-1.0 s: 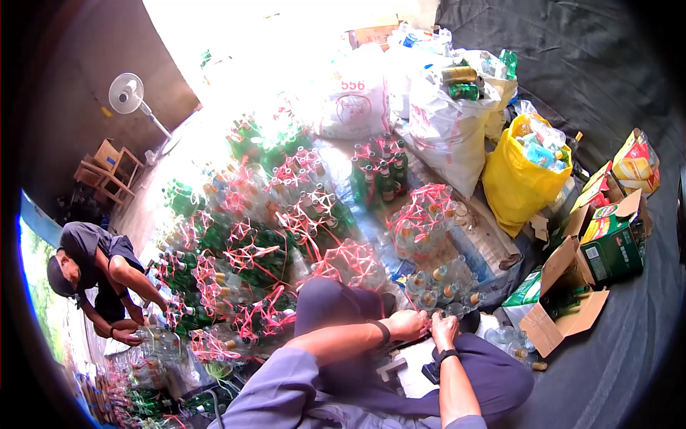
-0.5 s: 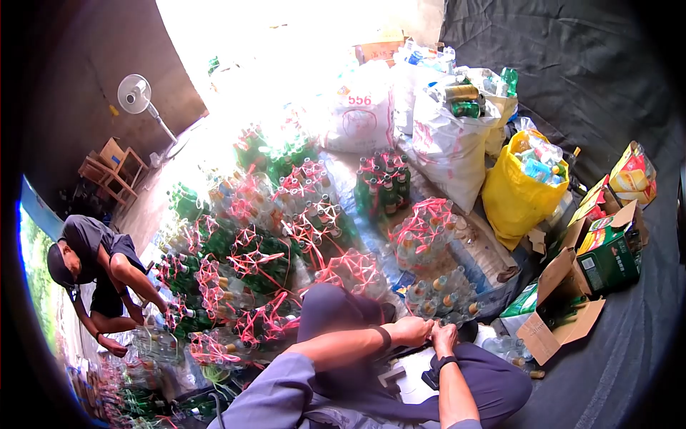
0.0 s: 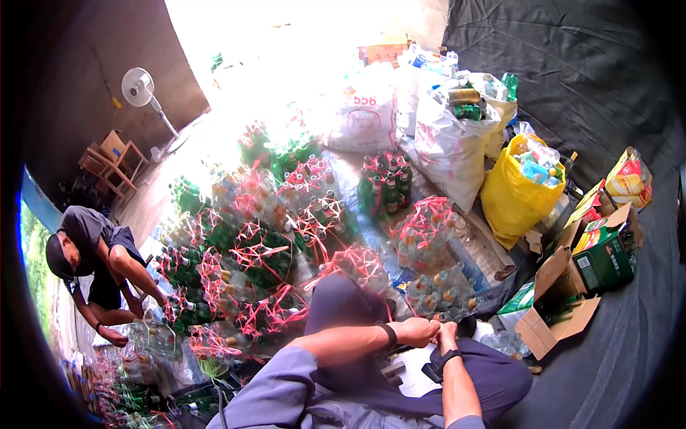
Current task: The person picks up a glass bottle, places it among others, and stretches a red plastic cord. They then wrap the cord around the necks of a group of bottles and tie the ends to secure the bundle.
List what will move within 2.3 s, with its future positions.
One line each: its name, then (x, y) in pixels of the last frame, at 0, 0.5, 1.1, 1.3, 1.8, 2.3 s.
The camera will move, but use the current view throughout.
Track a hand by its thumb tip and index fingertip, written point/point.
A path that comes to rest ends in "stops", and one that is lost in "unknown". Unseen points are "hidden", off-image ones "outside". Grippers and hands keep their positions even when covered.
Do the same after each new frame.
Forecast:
red plastic cord: (437, 322) (430, 327) (439, 339) (441, 346) (457, 320) (466, 285)
left hand: (427, 336)/(429, 329) (428, 328)/(428, 322) (441, 332)/(446, 325) (445, 335)/(445, 327) (431, 311)/(422, 309) (409, 255)/(403, 255)
right hand: (431, 319)/(433, 323) (429, 326)/(429, 331) (443, 338)/(443, 343) (454, 331)/(452, 337) (490, 317)/(486, 314) (514, 304)/(508, 301)

